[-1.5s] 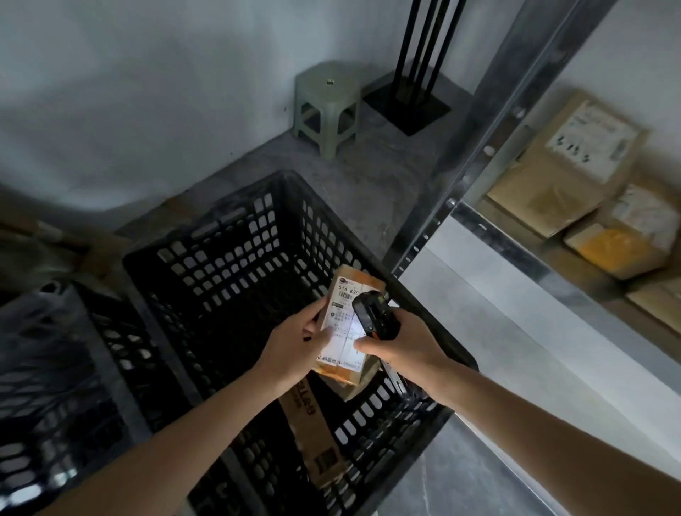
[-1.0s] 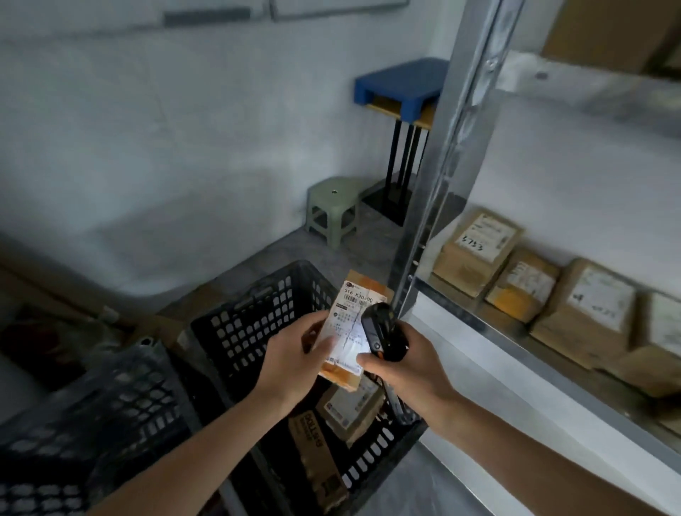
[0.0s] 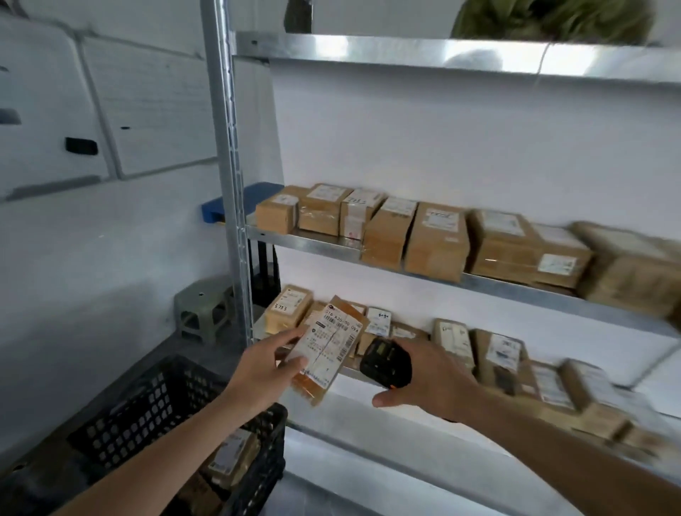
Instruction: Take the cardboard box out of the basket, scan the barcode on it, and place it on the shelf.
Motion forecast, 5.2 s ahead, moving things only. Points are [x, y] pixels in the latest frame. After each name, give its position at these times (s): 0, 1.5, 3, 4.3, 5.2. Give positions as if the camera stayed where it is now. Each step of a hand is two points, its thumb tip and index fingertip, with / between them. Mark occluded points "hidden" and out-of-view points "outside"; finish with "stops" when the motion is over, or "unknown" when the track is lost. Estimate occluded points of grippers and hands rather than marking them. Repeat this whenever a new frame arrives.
narrow cardboard box with orange tape: [325, 349] outside outside outside outside
black handheld barcode scanner: [389, 365] outside outside outside outside
left hand: [305, 360]/[305, 325] outside/[673, 336] outside outside outside/[651, 398]
right hand: [366, 402]/[379, 355] outside outside outside outside

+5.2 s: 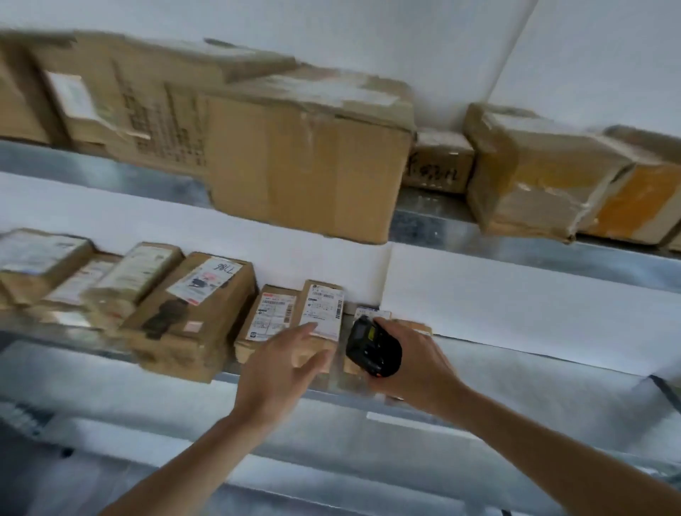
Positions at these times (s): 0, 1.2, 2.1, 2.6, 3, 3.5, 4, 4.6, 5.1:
black handheld barcode scanner: [375, 349] outside outside outside outside outside outside outside outside
left hand: [332, 347]/[322, 321] outside outside outside outside outside outside outside outside
right hand: [365, 383]/[363, 330] outside outside outside outside outside outside outside outside

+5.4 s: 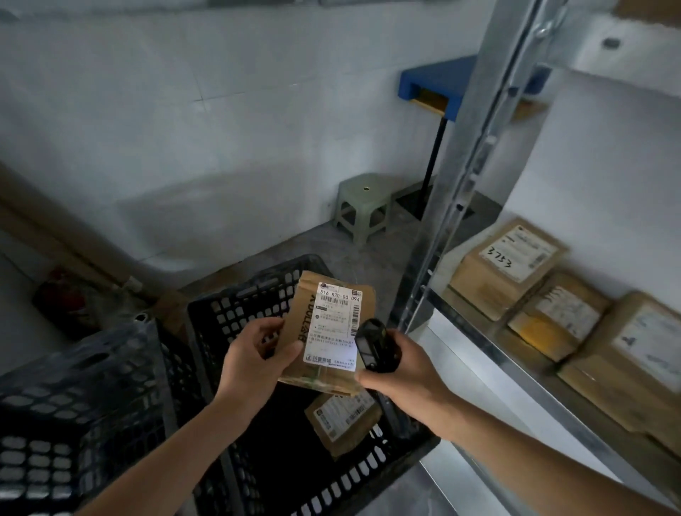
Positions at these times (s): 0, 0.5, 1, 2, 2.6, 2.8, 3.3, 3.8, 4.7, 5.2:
flat cardboard box with black lettering: [328, 334] [501, 438] hidden hidden hidden hidden hidden hidden hidden hidden
black handheld barcode scanner: [380, 352] outside hidden hidden hidden hidden hidden hidden hidden hidden
left hand: [300, 346]/[286, 322] [411, 428]/[402, 346] unknown
right hand: [358, 384]/[362, 344] outside/[555, 476] unknown

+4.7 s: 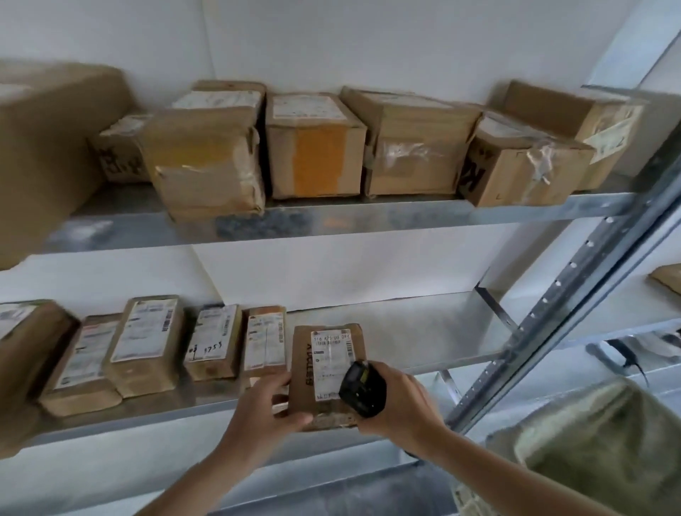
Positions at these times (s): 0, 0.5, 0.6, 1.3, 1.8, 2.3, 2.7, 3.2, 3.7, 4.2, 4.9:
flat cardboard box with black lettering: [328, 375] [326, 358] [327, 353] [323, 337] [328, 311] stops
black handheld barcode scanner: [364, 389] [358, 367] [358, 361] [354, 340] [286, 331] outside hidden hidden outside outside outside
left hand: [314, 420]/[300, 374] [317, 389]/[295, 355] [319, 382]/[297, 351] [319, 356]/[297, 332] [227, 340]/[204, 315] outside unknown
right hand: [352, 426]/[356, 375] [355, 397]/[354, 354] [355, 390]/[356, 348] [348, 365]/[349, 332] [279, 362]/[283, 314] outside unknown

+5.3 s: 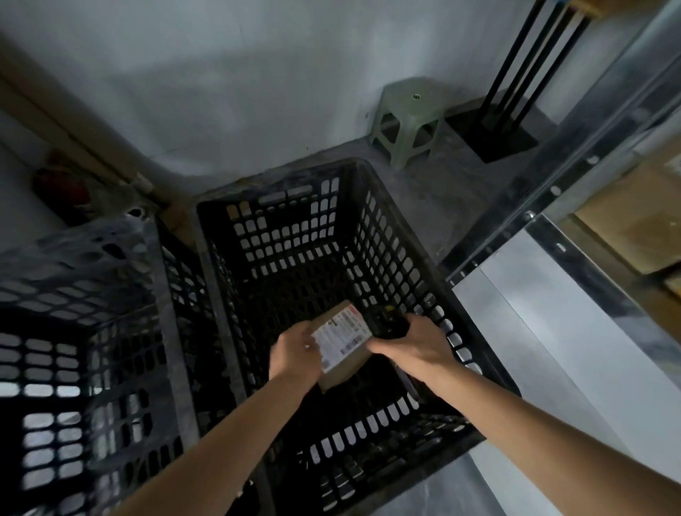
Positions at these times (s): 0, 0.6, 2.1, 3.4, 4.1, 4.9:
left hand: [307, 335]/[305, 316] [313, 332]/[291, 321] unknown

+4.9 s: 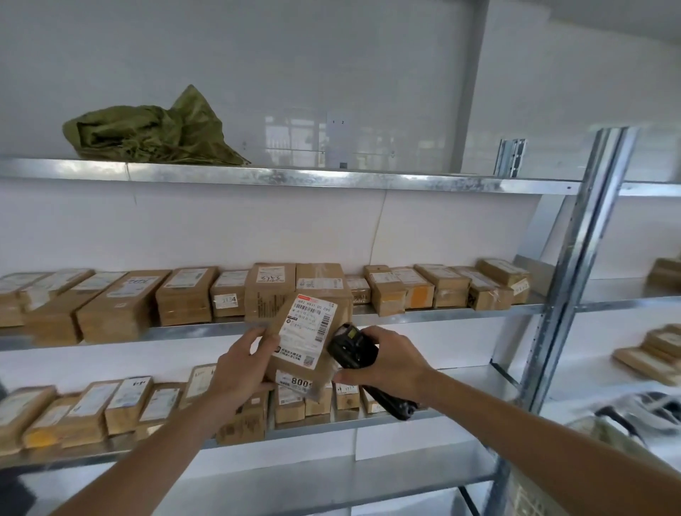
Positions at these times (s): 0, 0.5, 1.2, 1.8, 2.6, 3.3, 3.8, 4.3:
small cardboard box with red-marked label and number sticker: [305, 342] [404, 357] [511, 370] [471, 380] [449, 383] [441, 373] stops
black handheld barcode scanner: [360, 355] [448, 373] [554, 376] [494, 385] [469, 384] [459, 373] [470, 370] [469, 363]
left hand: [276, 334]/[273, 326] [385, 346]/[379, 352] [505, 366]/[500, 357] [478, 388]/[462, 376] [453, 394]/[441, 379] [447, 380]/[435, 371] [449, 370]/[433, 364] [431, 354]/[414, 346]
right hand: [333, 378]/[348, 346] [426, 396]/[431, 353] [542, 396]/[537, 372] [490, 399]/[483, 373] [469, 397]/[461, 375] [460, 385]/[451, 364] [470, 383]/[462, 363] [471, 381]/[462, 357]

